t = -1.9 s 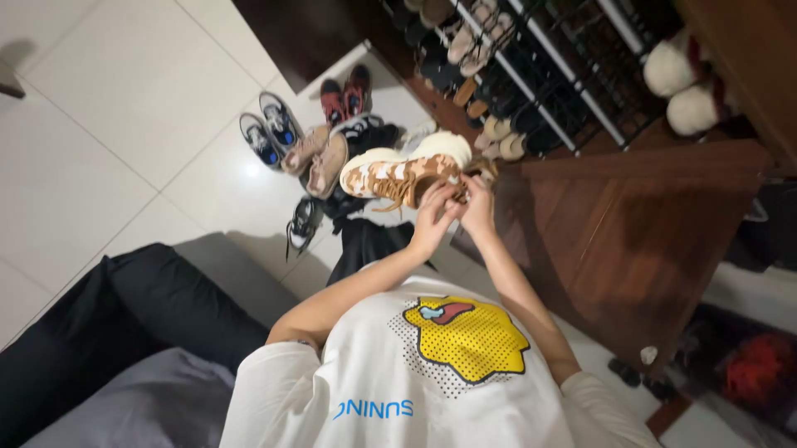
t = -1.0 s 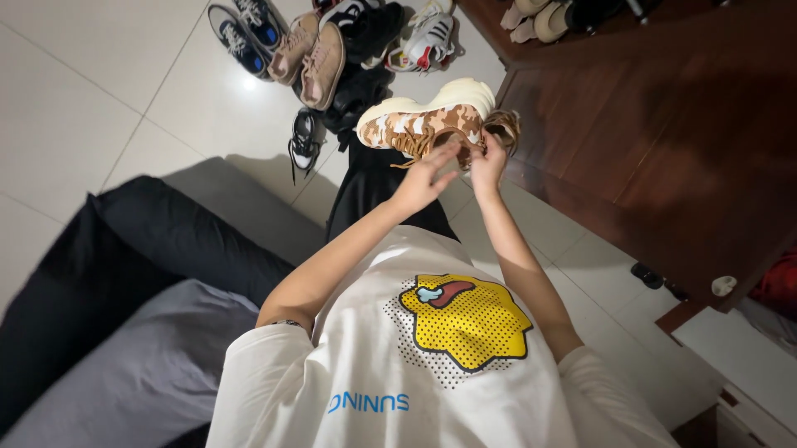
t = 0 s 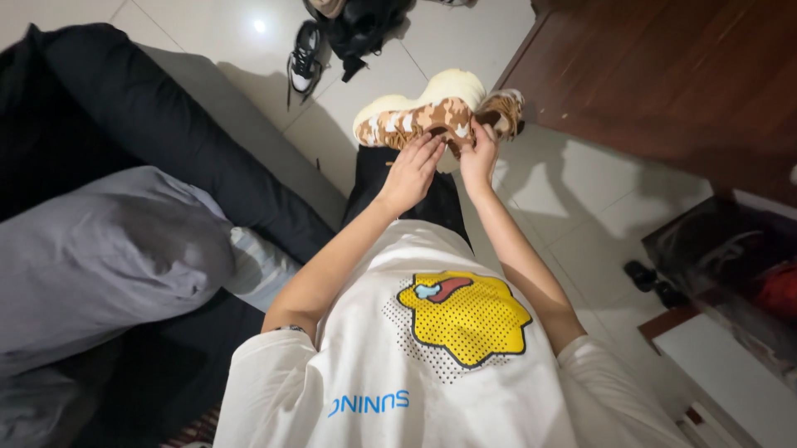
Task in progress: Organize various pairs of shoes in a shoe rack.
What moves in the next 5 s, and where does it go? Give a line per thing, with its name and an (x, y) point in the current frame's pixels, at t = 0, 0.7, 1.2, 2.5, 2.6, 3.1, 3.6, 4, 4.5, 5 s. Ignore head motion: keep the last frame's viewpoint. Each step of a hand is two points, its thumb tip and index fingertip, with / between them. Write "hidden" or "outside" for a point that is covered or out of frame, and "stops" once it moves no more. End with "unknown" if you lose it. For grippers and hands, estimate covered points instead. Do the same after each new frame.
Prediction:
brown camouflage sneaker: (420, 116) (399, 116) (407, 104) (411, 71) (408, 70) (390, 11) (400, 93) (414, 126) (404, 139) (402, 132)
brown camouflage sneaker: (501, 116) (473, 99) (472, 83) (460, 41) (458, 35) outside (491, 63) (489, 122) (487, 152) (488, 144)
black cloth: (352, 66) (352, 66) (352, 66) (354, 79) (353, 70) (357, 29) (322, 85) (348, 139) (313, 96) (286, 94)
left hand: (430, 169)/(442, 142) (378, 144)/(383, 116) (346, 124)/(346, 102) (352, 98)/(350, 90) (350, 95)/(348, 89) (358, 62)/(348, 54) (325, 98)/(332, 87) (331, 144)/(343, 133) (305, 108)/(316, 96) (288, 100)/(297, 88)
right hand: (463, 132)/(469, 114) (444, 126)/(447, 107) (444, 117)/(444, 95) (444, 79)/(443, 58) (442, 75)/(439, 54) (435, 36)/outside (463, 109)/(459, 73) (456, 141)/(463, 117) (457, 159)/(466, 138) (460, 151)/(469, 130)

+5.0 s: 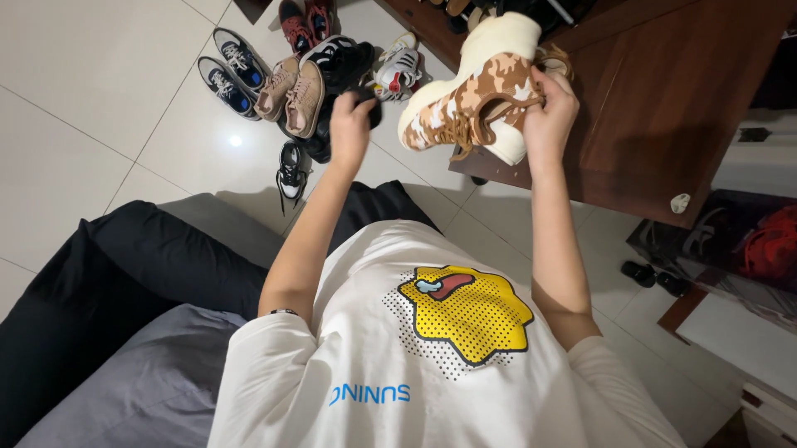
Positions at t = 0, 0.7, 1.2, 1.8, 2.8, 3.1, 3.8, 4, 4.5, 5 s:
brown camouflage sneaker: (473, 93) (477, 97) (483, 106) (476, 85) (464, 62) (451, 73) (411, 124) (427, 136) (428, 136) (435, 138)
brown camouflage sneaker: (552, 70) (538, 73) (527, 126) (507, 132) (481, 140) (479, 142) (515, 126) (513, 131) (512, 123) (488, 162)
black cloth: (366, 107) (436, 76) (420, 90) (396, 106) (450, 77) (425, 70) (432, 98) (450, 109) (467, 106) (447, 61)
left hand: (366, 114)/(372, 100) (424, 96)/(440, 74) (414, 98)/(424, 77) (386, 117)/(399, 96) (456, 100)/(461, 70) (421, 96)/(431, 65) (415, 107)/(437, 93) (430, 112)/(454, 104) (451, 123)/(468, 100) (448, 85)/(450, 66)
right hand: (528, 87)/(531, 66) (515, 96)/(518, 73) (533, 95)/(533, 77) (535, 90)/(534, 78) (493, 94)/(486, 68) (457, 101)/(464, 80) (567, 90)/(536, 95) (529, 95)/(520, 94) (443, 158)/(454, 129) (450, 146)/(466, 132)

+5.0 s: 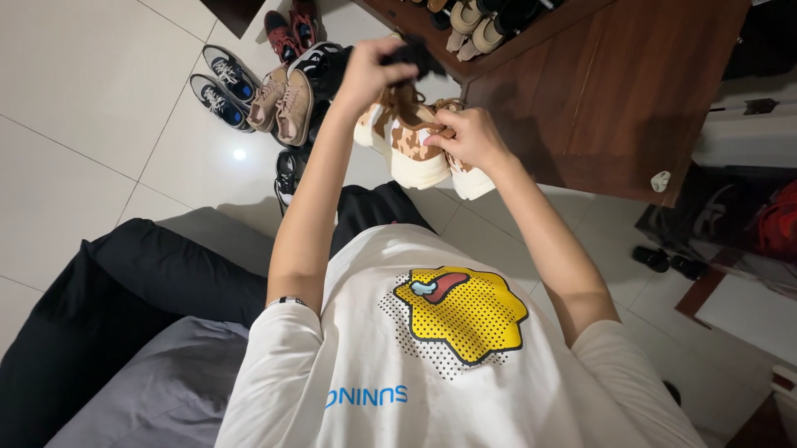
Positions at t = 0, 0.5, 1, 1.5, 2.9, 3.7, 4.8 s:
brown camouflage sneaker: (408, 137) (417, 115) (423, 116) (429, 111) (420, 86) (382, 98) outside
brown camouflage sneaker: (463, 156) (475, 162) (477, 162) (478, 157) (451, 143) (445, 140) (504, 3)
black cloth: (413, 57) (365, 120) (368, 144) (359, 146) (369, 137) hidden hidden
left hand: (416, 82)/(417, 62) (370, 125)/(367, 115) (373, 143)/(365, 136) (364, 145)/(354, 144) (365, 137)/(363, 131) (409, 165)/(404, 112) (437, 32)/outside
right hand: (423, 143)/(438, 127) (445, 136)/(459, 127) (449, 137)/(465, 130) (453, 133)/(467, 127) (437, 114)/(451, 113) (415, 136)/(430, 131) outside

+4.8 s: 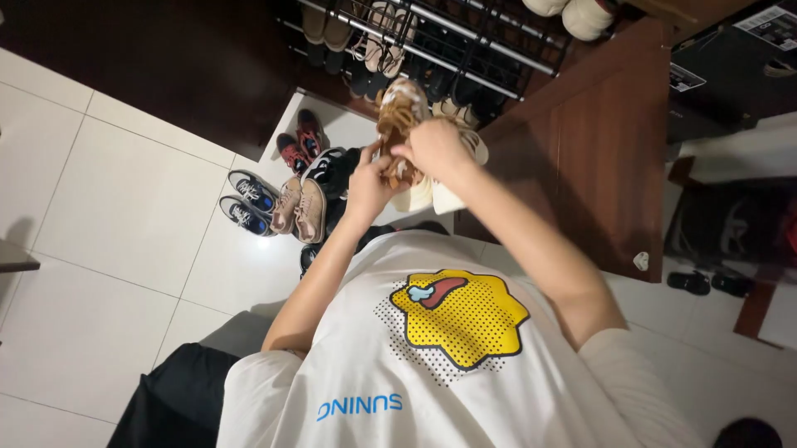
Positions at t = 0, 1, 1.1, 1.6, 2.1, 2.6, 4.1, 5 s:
brown camouflage sneaker: (401, 131) outside outside outside outside outside outside outside
brown camouflage sneaker: (456, 156) outside outside outside outside outside outside outside
left hand: (406, 189)/(399, 161) (386, 69)/(368, 58) (388, 60)/(380, 43) outside outside outside outside outside
right hand: (398, 156)/(433, 151) (440, 51)/(448, 46) (444, 36)/(455, 32) outside outside outside outside outside

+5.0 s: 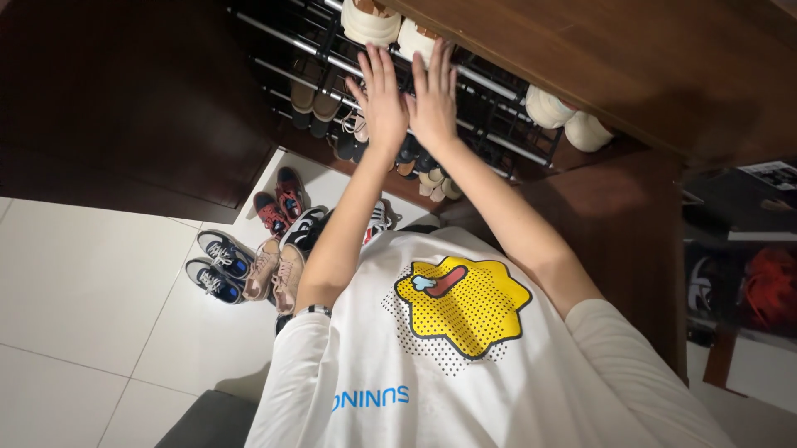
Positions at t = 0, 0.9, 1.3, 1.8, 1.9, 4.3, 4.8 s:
left hand: (399, 89)/(378, 44) (353, 317)/(341, 290) (376, 356)/(368, 328) (375, 340)/(368, 311) (374, 324)/(362, 294) (367, 280)/(367, 266) (366, 278)/(366, 273)
right hand: (402, 87)/(419, 43) (414, 293)/(411, 266) (413, 337)/(406, 308) (404, 334)/(399, 307) (390, 325)/(387, 301) unknown

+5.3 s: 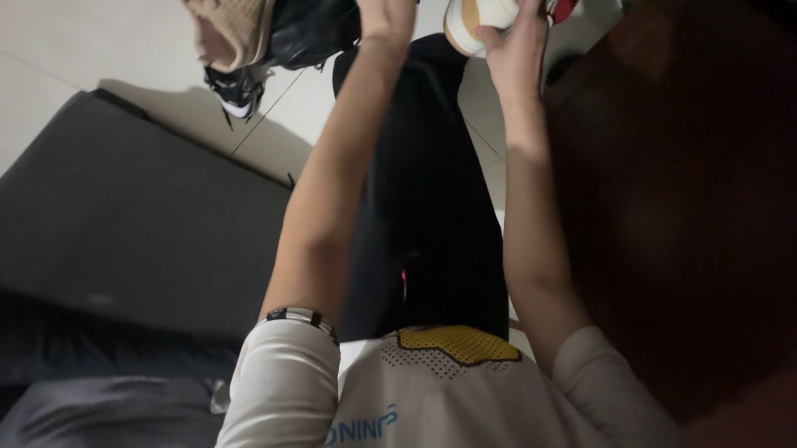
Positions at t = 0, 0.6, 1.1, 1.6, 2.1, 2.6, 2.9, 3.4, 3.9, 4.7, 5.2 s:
white sneaker with yellow trim: hidden (354, 77) (250, 178) outside hidden hidden hidden hidden hidden hidden hidden
white sneaker with yellow trim: (483, 20) (436, 85) (339, 170) outside hidden hidden hidden hidden hidden hidden hidden
right hand: (476, 24)/outside (420, 147)/(437, 109) (361, 222)/(374, 186) (164, 388)/(114, 394) (97, 422)/outside outside outside unknown

